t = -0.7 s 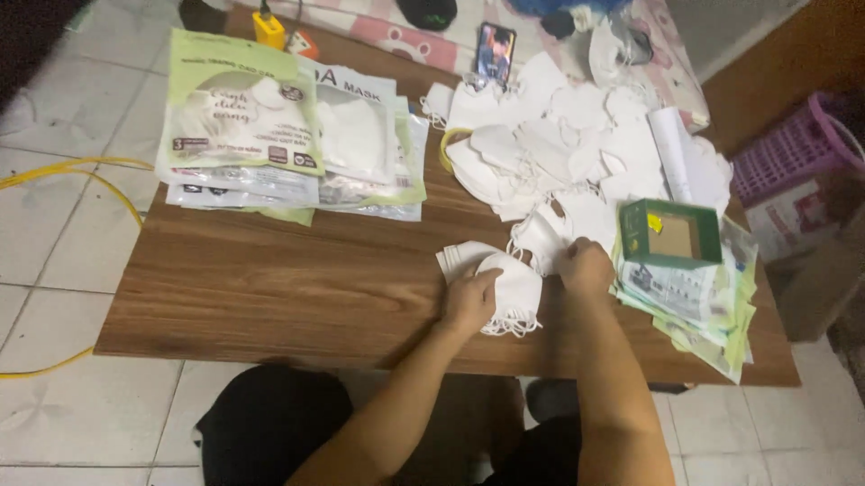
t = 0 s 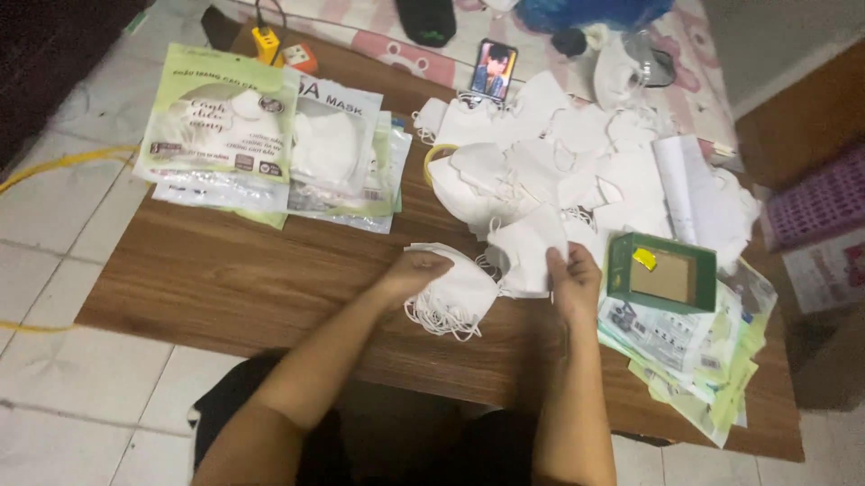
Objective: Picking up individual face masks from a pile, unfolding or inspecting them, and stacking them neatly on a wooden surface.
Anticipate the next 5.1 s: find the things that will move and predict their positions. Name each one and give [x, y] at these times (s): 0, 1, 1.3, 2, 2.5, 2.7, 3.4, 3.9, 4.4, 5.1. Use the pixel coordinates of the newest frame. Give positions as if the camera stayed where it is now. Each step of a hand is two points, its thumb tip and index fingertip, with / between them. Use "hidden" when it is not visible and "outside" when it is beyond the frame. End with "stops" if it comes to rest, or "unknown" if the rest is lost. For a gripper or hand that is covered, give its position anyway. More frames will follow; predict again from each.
white folded face mask: [528, 250] [515, 262] [513, 266] [441, 284] [439, 290] [441, 280] [432, 272] stops
left hand: [447, 269]/[450, 265] [444, 266]/[438, 277] [435, 254]/[439, 253] [414, 249]/[428, 251] [421, 258]/[434, 259] [409, 248]/[420, 248] [395, 235]/[409, 241] stops
right hand: [556, 251]/[554, 248] [522, 274]/[551, 256] [533, 265]/[542, 263] [464, 271]/[466, 266] [454, 275]/[455, 269] [511, 259]/[514, 253] [528, 269]/[537, 264] [522, 271]/[528, 266] [516, 274]/[539, 256] [520, 271]/[535, 263]

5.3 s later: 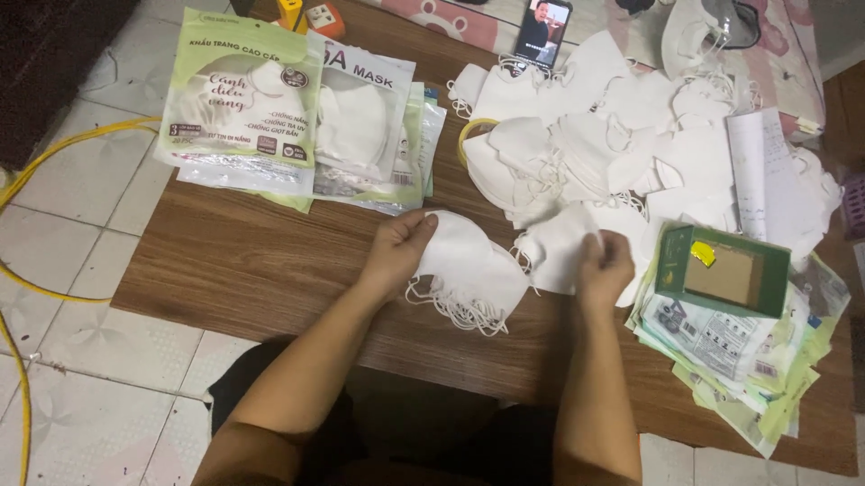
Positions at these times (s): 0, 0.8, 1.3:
stack of white face masks: [472, 269] [469, 288] [475, 277]
white folded face mask: [561, 247] [471, 280] [477, 267]
left hand: [429, 221]/[442, 220] [453, 242]/[465, 241] [443, 232]/[453, 228]
right hand: [587, 240]/[592, 237] [482, 262]/[489, 258] [542, 248]/[553, 241]

